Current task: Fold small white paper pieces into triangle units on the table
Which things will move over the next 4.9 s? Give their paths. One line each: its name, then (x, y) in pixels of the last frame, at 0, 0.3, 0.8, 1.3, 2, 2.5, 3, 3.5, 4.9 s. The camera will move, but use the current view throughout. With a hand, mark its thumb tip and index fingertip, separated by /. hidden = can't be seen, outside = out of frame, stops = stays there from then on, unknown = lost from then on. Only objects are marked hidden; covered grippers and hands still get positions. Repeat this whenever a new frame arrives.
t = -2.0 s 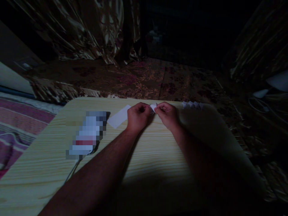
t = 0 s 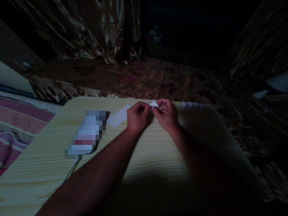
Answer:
small folded white paper: (154, 104) (155, 106) hidden hidden (153, 109) (151, 110) stops
right hand: (154, 109)/(157, 103) (155, 109)/(153, 108) (156, 109)/(154, 111) (156, 109)/(154, 109) (155, 108)/(155, 109) (155, 108)/(155, 107) (155, 109)/(155, 109) unknown

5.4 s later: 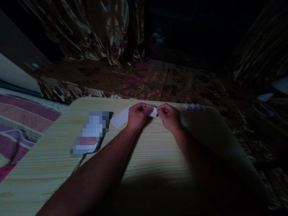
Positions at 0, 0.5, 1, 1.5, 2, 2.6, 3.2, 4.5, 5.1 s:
left hand: (155, 108)/(151, 108) (154, 108)/(151, 108) (153, 108)/(151, 108) (153, 107)/(151, 110) (154, 110)/(152, 113) (155, 111)/(151, 116) (152, 108)/(152, 110) (158, 111)/(155, 110) (157, 111)/(153, 111)

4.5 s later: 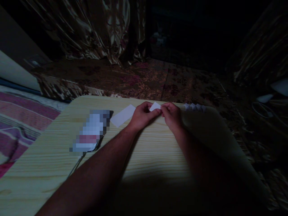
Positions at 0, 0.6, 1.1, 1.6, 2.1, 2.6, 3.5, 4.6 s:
left hand: (158, 110)/(155, 109) (157, 110)/(153, 111) (156, 109)/(155, 111) (155, 108)/(153, 112) (155, 108)/(153, 112) (156, 109)/(154, 111) (155, 109)/(153, 112) (156, 112)/(154, 115)
right hand: (162, 106)/(161, 108) (160, 107)/(161, 109) (158, 108)/(159, 109) (158, 108)/(156, 106) (157, 109)/(155, 106) (157, 109)/(155, 107) (157, 110)/(158, 112) (157, 110)/(159, 113)

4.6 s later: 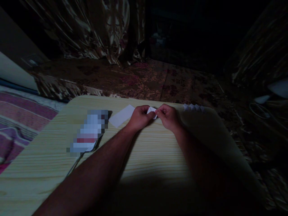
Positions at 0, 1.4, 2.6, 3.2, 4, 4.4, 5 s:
left hand: (155, 113)/(153, 115) (152, 109)/(151, 110) (155, 112)/(153, 106) (155, 112)/(154, 107) (154, 111)/(152, 107) (155, 112)/(152, 107) (150, 107)/(149, 109)

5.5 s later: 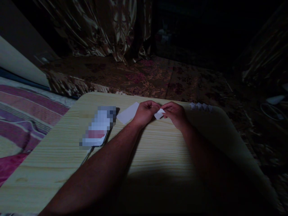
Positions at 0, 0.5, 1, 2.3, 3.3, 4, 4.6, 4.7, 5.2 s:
left hand: (161, 107)/(160, 108) (161, 107)/(160, 107) (162, 111)/(161, 107) (162, 113)/(161, 106) (163, 114)/(161, 109) (163, 110)/(161, 110) stops

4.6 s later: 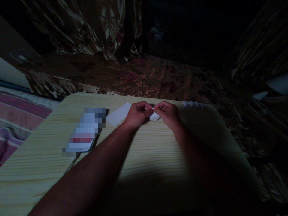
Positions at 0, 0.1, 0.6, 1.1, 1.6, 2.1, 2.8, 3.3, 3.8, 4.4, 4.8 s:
left hand: (155, 110)/(153, 110) (155, 110)/(153, 110) (153, 109)/(151, 112) (153, 106)/(151, 109) (153, 107)/(151, 109) (153, 107)/(151, 110) (149, 104)/(148, 106) (151, 105)/(150, 109) (152, 106)/(151, 109) (153, 110)/(151, 111) (151, 109)/(151, 110)
right hand: (154, 109)/(155, 108) (154, 109)/(155, 108) (153, 110)/(154, 109) (153, 110)/(155, 110) (154, 111)/(155, 112) (154, 110)/(155, 112) (152, 112)/(154, 111) (154, 111)/(155, 111) (155, 110)/(155, 111) (153, 112)/(155, 115) (153, 111)/(154, 112)

